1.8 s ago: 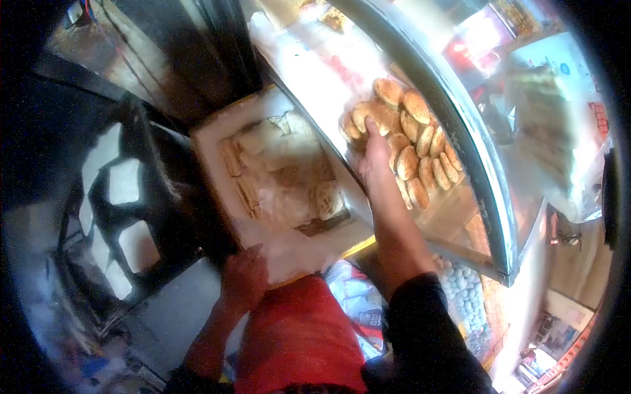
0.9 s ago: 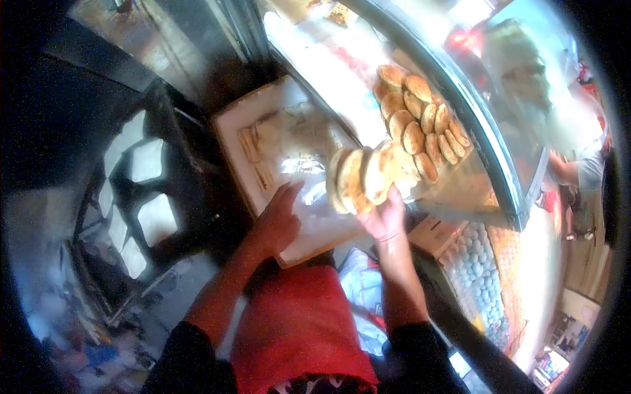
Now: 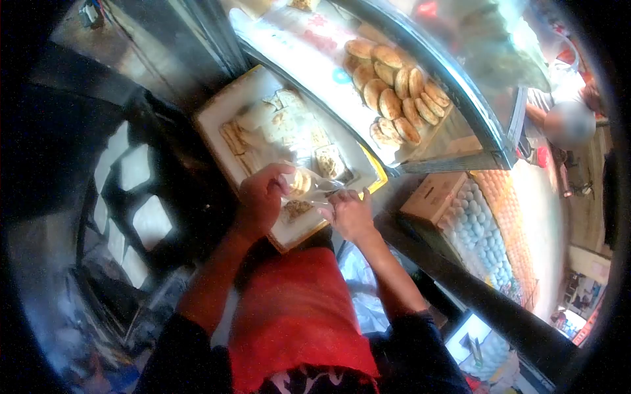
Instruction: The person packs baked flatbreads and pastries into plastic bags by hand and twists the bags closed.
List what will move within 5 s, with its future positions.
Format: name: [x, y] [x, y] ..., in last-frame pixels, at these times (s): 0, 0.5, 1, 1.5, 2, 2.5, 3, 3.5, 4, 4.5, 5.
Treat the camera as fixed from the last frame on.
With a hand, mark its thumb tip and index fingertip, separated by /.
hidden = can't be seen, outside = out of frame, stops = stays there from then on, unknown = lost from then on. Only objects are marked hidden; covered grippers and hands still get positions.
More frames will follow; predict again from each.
clear plastic bag: [309, 187] [316, 173] [319, 160] [324, 162] [310, 152] [300, 170] [307, 183] [298, 192] [300, 160] [311, 164] [315, 156]
stack of round golden pastries: [299, 182] [308, 168] [311, 159] [319, 157] [304, 151] [293, 170] hidden hidden hidden hidden hidden
stack of round golden pastries: [383, 98] [383, 98] [382, 96] [378, 91] [376, 72] [372, 88] [305, 184] [304, 191] hidden hidden hidden
left hand: [279, 186]/[289, 173] [282, 177]/[289, 167] [292, 172]/[300, 162] [300, 180]/[310, 170] [290, 182]/[297, 171] [276, 194]/[281, 167] [295, 189]/[295, 161] [265, 195]/[276, 177] [269, 187]/[280, 174] [289, 185]/[296, 179] [287, 184]/[295, 170]
right hand: [327, 208]/[333, 193] [344, 158]/[343, 155] [390, 102]/[363, 106] [375, 96]/[357, 94] [373, 73]/[368, 75] [372, 95]/[372, 97] [294, 200]/[295, 179] [326, 217]/[321, 204] [386, 86]/[371, 96] [384, 94]/[368, 94] [376, 161]/[366, 164]

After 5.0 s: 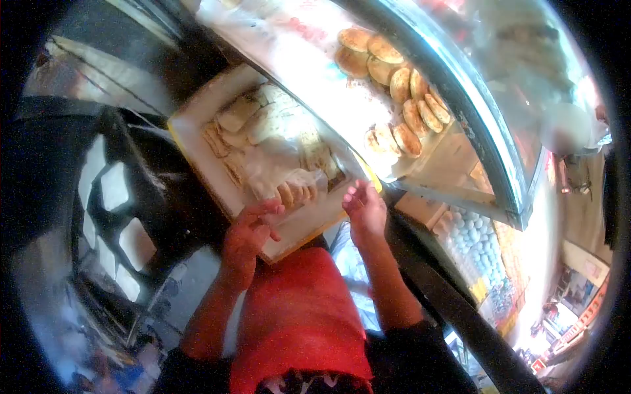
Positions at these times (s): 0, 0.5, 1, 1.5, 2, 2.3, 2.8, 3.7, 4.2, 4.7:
clear plastic bag: [296, 191] [285, 207] [292, 210] [298, 189] [297, 183] [301, 183] [287, 181] [290, 192] [264, 238] hidden
stack of round golden pastries: [391, 77] [391, 77] [391, 77] [391, 77] [390, 69] [388, 66] [384, 63] [287, 192] [276, 239] hidden
left hand: [265, 227]/[273, 208] [248, 238]/[261, 212] [227, 239]/[244, 212] [256, 223]/[268, 201] [271, 221]/[278, 204] [278, 222]/[285, 205] [270, 227]/[276, 208] [271, 225]/[275, 193] [213, 285]/[230, 242] unknown
right hand: [369, 182]/[358, 183] [318, 209]/[311, 197] [357, 209]/[352, 200] [377, 108]/[368, 111] [398, 73]/[389, 72] [384, 63]/[383, 60] [386, 56]/[384, 59] [275, 209]/[277, 198] [317, 249]/[311, 234] unknown

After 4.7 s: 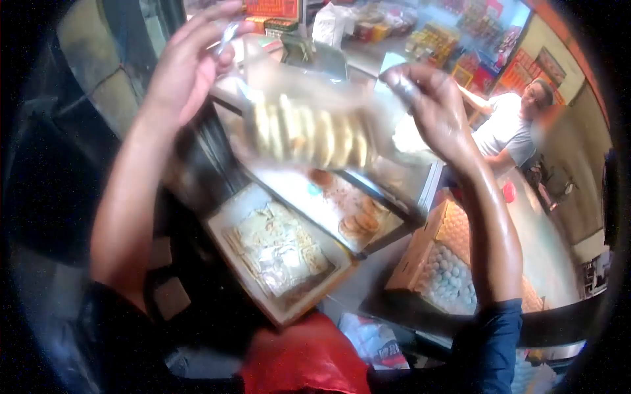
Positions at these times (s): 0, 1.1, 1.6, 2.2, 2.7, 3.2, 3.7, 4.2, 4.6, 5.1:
clear plastic bag: [311, 126] [321, 95] [314, 93] [308, 93] [315, 95] [300, 121] [306, 109] [312, 98] [292, 90] [299, 96]
round golden pastry: hidden hidden hidden hidden hidden hidden hidden [340, 147] [294, 88] hidden
left hand: [222, 25]/[237, 8] [273, 64]/[280, 59] [273, 64]/[282, 60] [274, 63]/[286, 60] [285, 74]/[292, 65] [291, 108]/[298, 94] [287, 108]/[298, 102] [276, 75]/[292, 70] [283, 62]/[294, 52] [271, 70]/[282, 69]
right hand: [390, 83]/[387, 87] [361, 137]/[368, 100] [344, 138]/[349, 99] [324, 136]/[324, 91] [307, 166]/[306, 129] [323, 182]/[323, 185] [323, 189]/[324, 192] [355, 151]/[353, 143] [297, 83]/[306, 91] [295, 100]/[303, 98]

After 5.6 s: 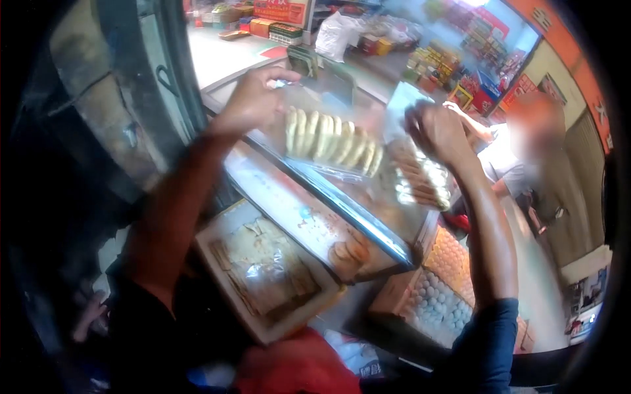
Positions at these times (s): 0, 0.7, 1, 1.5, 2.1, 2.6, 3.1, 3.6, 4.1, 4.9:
clear plastic bag: [333, 136] [337, 143] [340, 158] [336, 157] [340, 162] [337, 163] [343, 163] [343, 164] [350, 157] [339, 141]
left hand: [277, 93]/[293, 83] [359, 107]/[357, 96] [357, 126]/[367, 120] [349, 117]/[359, 122] [358, 131]/[374, 108] [362, 118]/[361, 123] [359, 133]/[359, 130] [364, 134]/[362, 128] [357, 127]/[359, 118] [376, 221]/[375, 190]
right hand: [407, 120]/[413, 120] [385, 80]/[383, 81] [365, 108]/[369, 103] [373, 118]/[374, 122] [364, 124]/[356, 123] [368, 124]/[369, 127] [379, 128]/[376, 124] [375, 137]/[372, 130] [370, 125]/[364, 128] [439, 213]/[447, 200]

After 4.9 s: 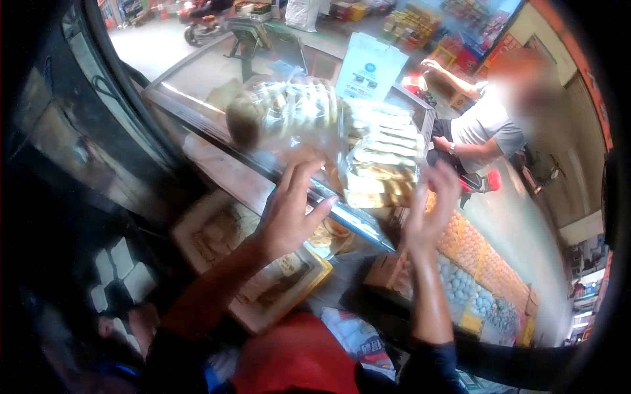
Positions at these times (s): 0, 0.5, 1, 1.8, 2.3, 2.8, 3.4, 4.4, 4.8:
clear plastic bag: [246, 250] [246, 250] [246, 250] [246, 250] [246, 250] [246, 250] [246, 250] [246, 250] [259, 271]
left hand: [330, 201]/[322, 163] [302, 246]/[300, 229] [262, 297]/[260, 289] [82, 170]/[78, 159] [136, 265]/[129, 253] [340, 234]/[341, 191] [321, 247]/[308, 213] [276, 360]/[275, 359] [260, 294]/[257, 283]
right hand: [412, 184]/[422, 166] [365, 223]/[391, 193] [371, 194]/[399, 164] [376, 159]/[401, 133] [380, 138]/[399, 105] [386, 216]/[439, 172] [390, 256]/[446, 211] outside outside

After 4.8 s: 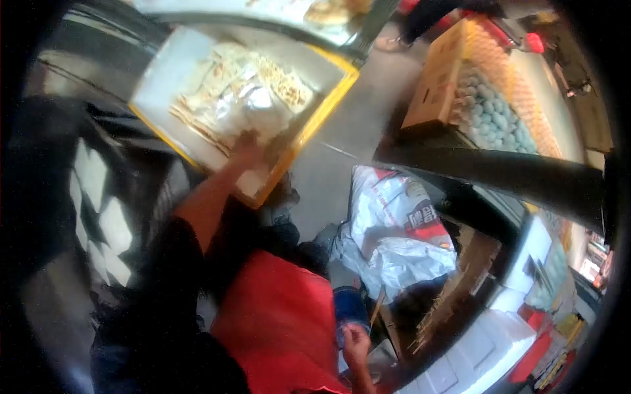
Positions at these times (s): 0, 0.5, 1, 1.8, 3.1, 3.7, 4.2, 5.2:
clear plastic bag: [251, 108] [256, 117] [315, 212] [366, 318] [281, 228] [295, 197] [288, 149] [273, 172]
left hand: [263, 147]/[256, 134] [265, 139]/[261, 137] [253, 248]/[299, 213] outside/[429, 389] [198, 273]/[210, 280] [213, 201]/[216, 191] [209, 184]/[214, 171] [219, 164]/[224, 148]
right hand: [345, 328]/[346, 328] [335, 299]/[337, 298] [413, 243]/[340, 195] outside/[401, 388] [183, 313]/[188, 304] [386, 177]/[379, 167] [317, 55]/[323, 24] outside

